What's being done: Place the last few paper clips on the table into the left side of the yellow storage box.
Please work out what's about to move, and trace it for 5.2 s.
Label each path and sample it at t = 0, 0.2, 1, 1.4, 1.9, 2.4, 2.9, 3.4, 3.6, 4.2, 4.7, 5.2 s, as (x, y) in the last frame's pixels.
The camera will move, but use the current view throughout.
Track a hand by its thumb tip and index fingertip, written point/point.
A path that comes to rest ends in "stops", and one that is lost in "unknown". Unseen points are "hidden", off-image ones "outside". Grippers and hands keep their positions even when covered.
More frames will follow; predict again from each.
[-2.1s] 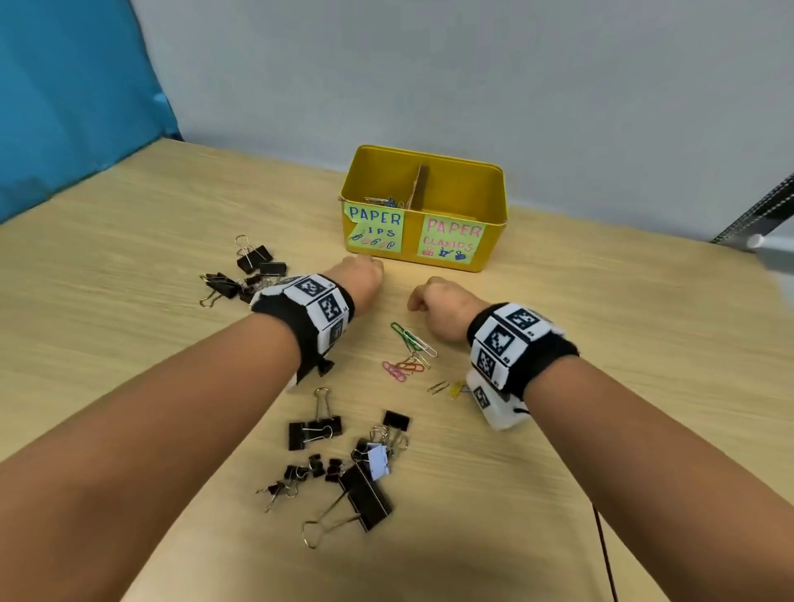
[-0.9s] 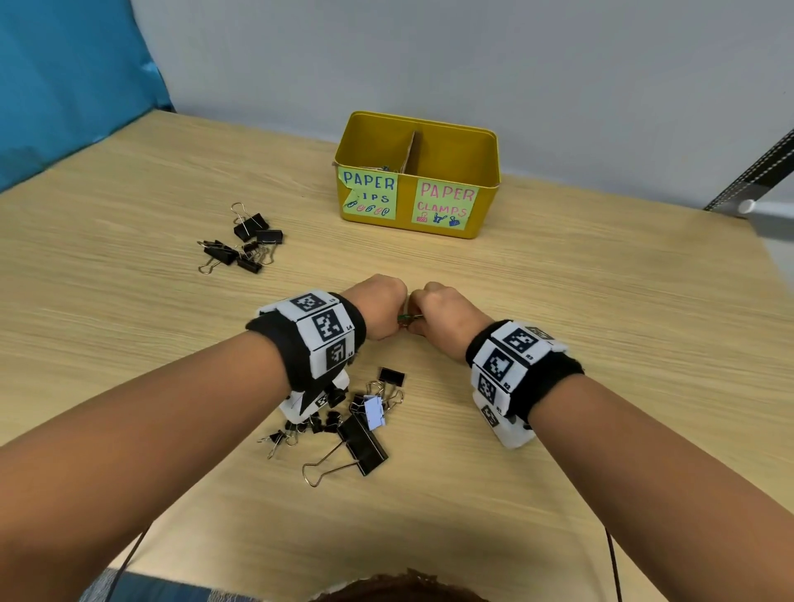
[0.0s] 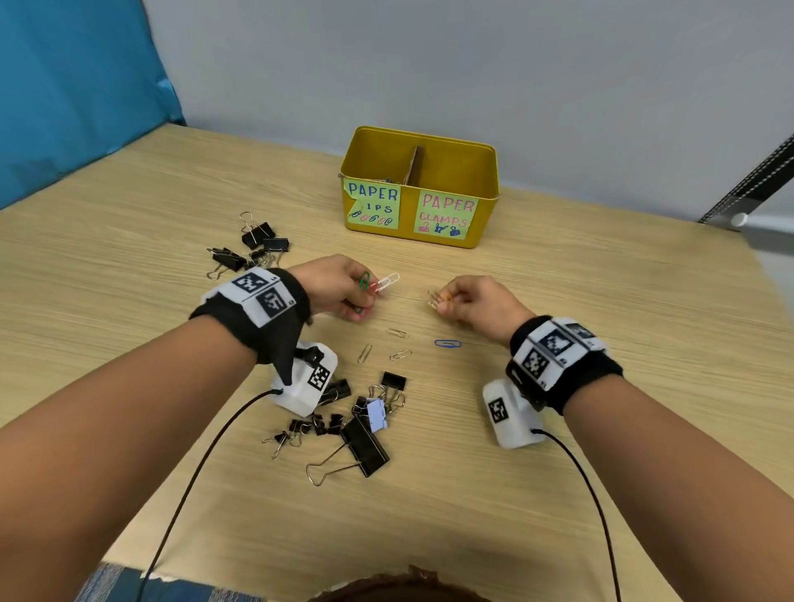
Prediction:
bunch of colored paper clips: (376, 284) (373, 278) (369, 307) (384, 337) (370, 279) (416, 267) (422, 278) (421, 281) (411, 289) (401, 269) hidden hidden
bunch of yellow and silver paper clips: (435, 298) (455, 290) hidden hidden hidden hidden hidden hidden hidden hidden hidden hidden
blue paper clip: (448, 343) (448, 343) (441, 345) (437, 332) (442, 323) (447, 313) (452, 303) (459, 306) (462, 306) (472, 310) hidden hidden
left hand: (366, 305)/(380, 301) (357, 294)/(372, 292) (381, 326)/(365, 330) (370, 343)/(355, 351) (380, 299)/(382, 311) (417, 292)/(422, 283) (419, 298)/(417, 297) (413, 299)/(404, 298) (409, 293)/(390, 299) (400, 283)/(411, 302) (414, 270)/(393, 289) (392, 258)/(384, 280)
right hand: (436, 307)/(438, 307) (455, 285)/(450, 281) (445, 351)/(447, 341) (440, 334)/(445, 343) (420, 301)/(416, 308) (400, 354)/(404, 347) (445, 313)/(434, 318) (419, 336)/(429, 330) (420, 334)/(426, 335) (453, 292)/(440, 302) (441, 304)/(434, 324) (432, 326)/(445, 336)

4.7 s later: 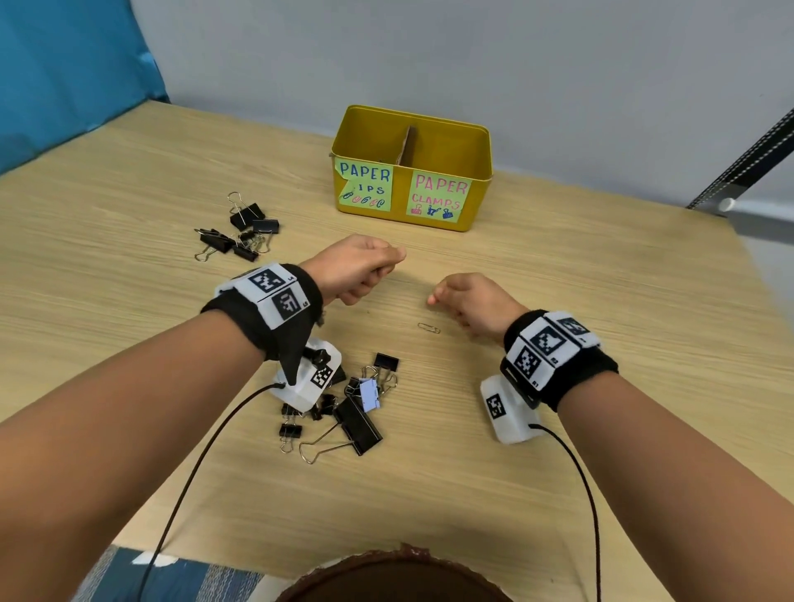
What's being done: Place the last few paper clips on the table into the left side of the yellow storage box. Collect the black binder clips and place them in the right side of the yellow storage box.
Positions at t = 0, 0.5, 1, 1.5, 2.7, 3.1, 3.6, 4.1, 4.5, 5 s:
bunch of black binder clips with one pale blue clip: (344, 407) (344, 407) (344, 407) (344, 407) (416, 230) (451, 142) (441, 171) stops
bunch of black binder clips: (241, 231) (241, 231) (241, 231) (241, 231) (241, 231) (241, 231) (241, 231) (265, 233) (267, 239) (314, 252)
small black binder clip: hidden hidden hidden hidden (376, 336) (376, 336) (376, 336) (314, 260) (301, 268) hidden
left hand: (406, 251)/(385, 269) (384, 238)/(376, 260) (375, 96)/(376, 113) (380, 205)/(367, 181) (402, 236)/(409, 210) (446, 126)/(454, 114) (279, 219)/(245, 165) (262, 262)/(249, 208) (266, 266)/(254, 218) (306, 276)/(308, 249)
right hand: (434, 285)/(426, 306) (424, 307)/(437, 318) (390, 107)/(391, 104) (371, 186)/(363, 167) (416, 250)/(416, 223) (443, 141)/(442, 112) (379, 281)/(378, 248) (305, 257)/(293, 253) (281, 260)/(283, 236) (318, 271)/(320, 256)

